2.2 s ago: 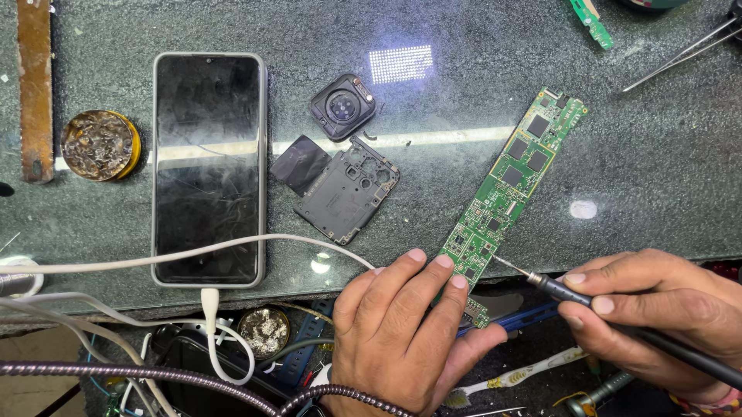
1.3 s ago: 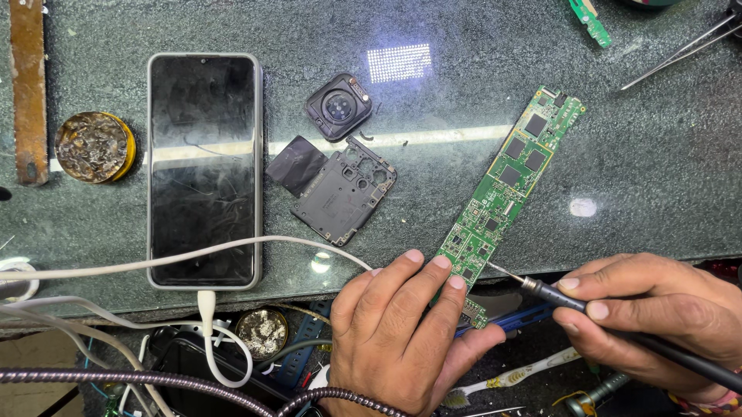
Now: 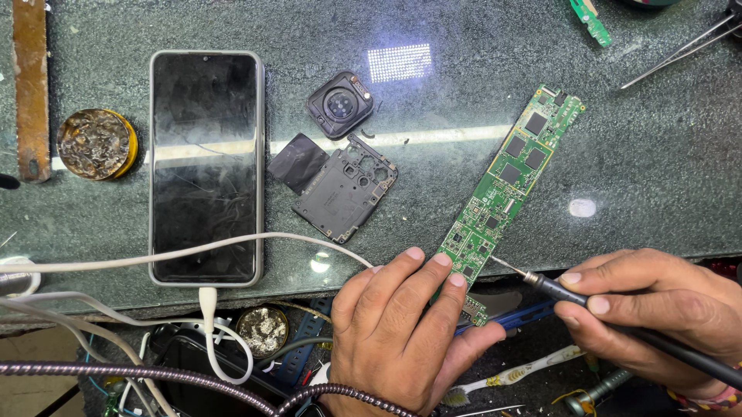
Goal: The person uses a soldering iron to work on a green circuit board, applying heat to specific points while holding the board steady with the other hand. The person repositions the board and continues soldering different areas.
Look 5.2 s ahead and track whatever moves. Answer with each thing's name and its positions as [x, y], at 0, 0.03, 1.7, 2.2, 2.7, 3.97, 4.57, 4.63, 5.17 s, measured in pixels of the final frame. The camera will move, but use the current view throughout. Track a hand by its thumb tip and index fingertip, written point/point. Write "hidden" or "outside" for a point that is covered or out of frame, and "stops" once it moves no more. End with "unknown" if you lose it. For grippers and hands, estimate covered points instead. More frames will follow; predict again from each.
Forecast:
black soldering iron: [618, 316] [618, 316] [614, 325] [614, 323] [614, 318] [613, 325] [613, 328] [612, 329] [606, 335]
right hand: [574, 301]/[584, 281] [574, 302]/[583, 280] [562, 320]/[566, 296] [562, 318]/[566, 294] [566, 310]/[592, 287] [562, 323]/[569, 299] [567, 326]/[594, 306] [565, 332]/[595, 310] [557, 337]/[576, 324]

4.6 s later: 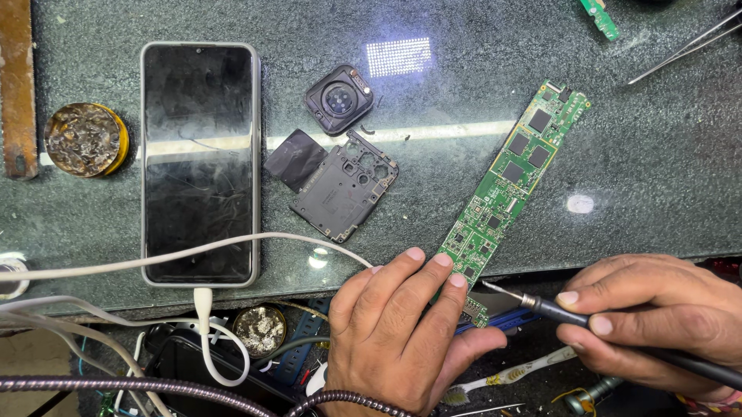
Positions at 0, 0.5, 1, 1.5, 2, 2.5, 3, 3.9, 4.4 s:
long green circuit board: [501, 198] [500, 197] [502, 198] [501, 198] [504, 197] [504, 205] [496, 226] [477, 253] [478, 252]
black soldering iron: [616, 331] [609, 337] [612, 334] [613, 332] [615, 327] [627, 317] [651, 282] [663, 278] [661, 277]
left hand: [498, 340]/[461, 281] [497, 339]/[460, 280] [500, 338]/[460, 280] [498, 337]/[460, 281] [499, 339]/[461, 279] [486, 331]/[458, 283] [497, 353]/[467, 281] [472, 339]/[459, 282] [466, 338]/[459, 285]
right hand: [567, 334]/[599, 313] [559, 339]/[579, 326] [560, 334]/[577, 316] [559, 334]/[582, 314] [562, 323]/[580, 306] [582, 309]/[620, 293] [611, 278]/[655, 274] [619, 264]/[669, 259] [615, 265]/[664, 256]

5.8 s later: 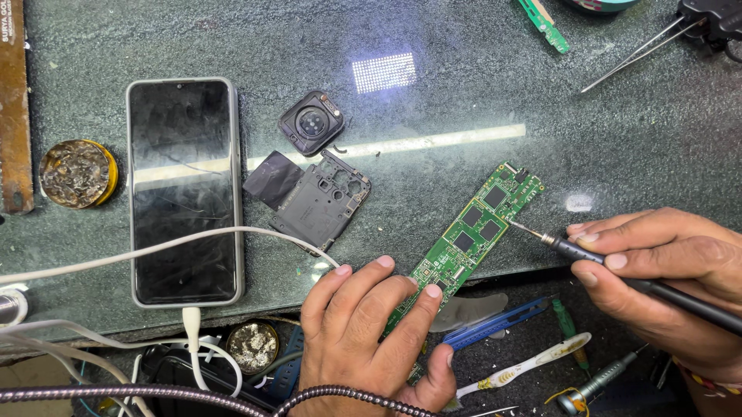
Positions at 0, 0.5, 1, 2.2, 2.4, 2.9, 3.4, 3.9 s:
black soldering iron: [624, 273] [623, 272] [638, 259] [632, 254] [637, 255] [640, 248] stops
right hand: [584, 259]/[621, 254] [584, 259]/[622, 252] [598, 250]/[638, 242] [590, 242]/[631, 236] [597, 241]/[635, 240] [603, 232]/[645, 227] stops

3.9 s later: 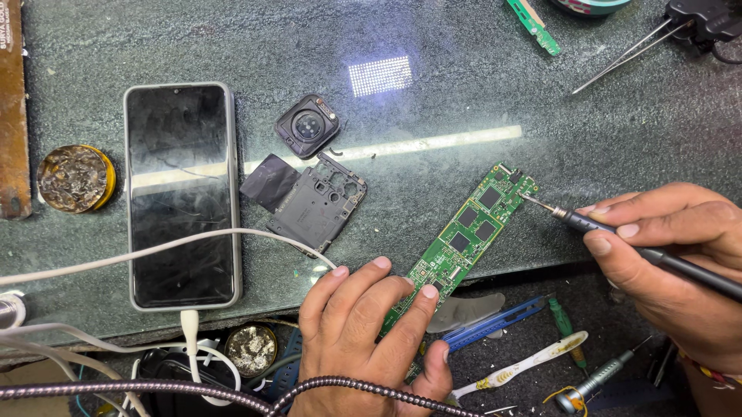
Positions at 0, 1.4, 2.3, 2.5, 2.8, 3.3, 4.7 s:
long green circuit board: [446, 262] [412, 271] stops
black soldering iron: [631, 247] [666, 247] [621, 287] stops
left hand: [439, 347]/[430, 294] [410, 347]/[383, 302] [434, 376]/[407, 294] [434, 374]/[408, 293] [433, 376]/[407, 293] [434, 376]/[409, 293] [433, 370]/[409, 293]
right hand: [593, 229]/[635, 231] [646, 250]/[675, 230] [563, 281]/[580, 274] stops

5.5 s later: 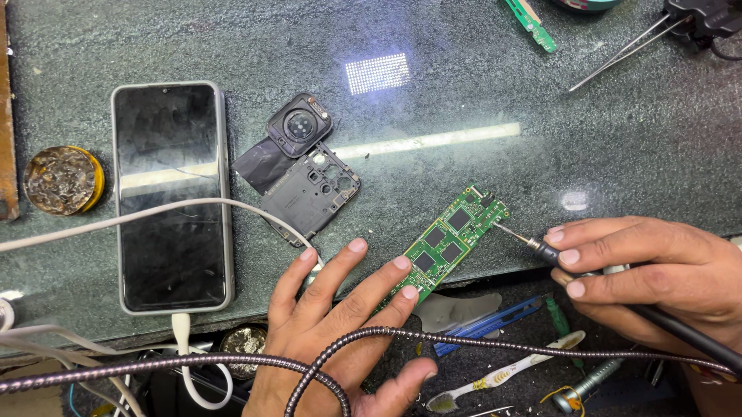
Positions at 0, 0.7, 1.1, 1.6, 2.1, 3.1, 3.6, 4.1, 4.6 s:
right hand: [567, 292]/[576, 286] [568, 282]/[583, 282] [569, 282]/[583, 280] [573, 275]/[591, 274] [571, 276]/[588, 276] [573, 279]/[585, 274] [565, 279]/[579, 277] [566, 279]/[581, 275] [566, 274]/[581, 270]

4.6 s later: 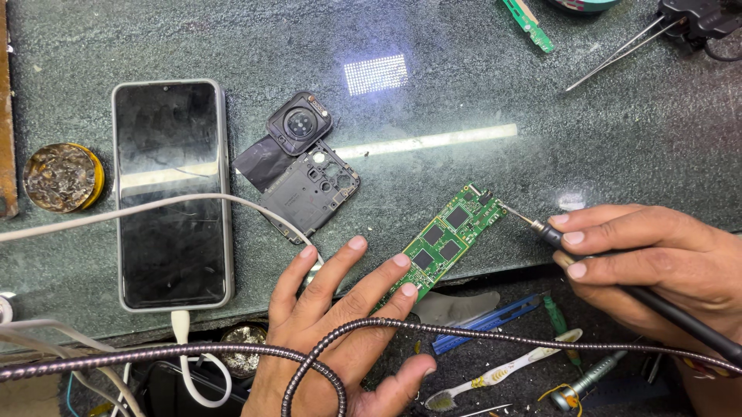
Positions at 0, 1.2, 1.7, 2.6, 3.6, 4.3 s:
black soldering iron: [620, 280] [616, 282] [618, 276] [617, 247] stops
right hand: [562, 272]/[575, 267] [557, 269]/[568, 263] [561, 265]/[580, 261] [583, 235]/[610, 224] [581, 236]/[604, 226] [583, 237]/[613, 224]

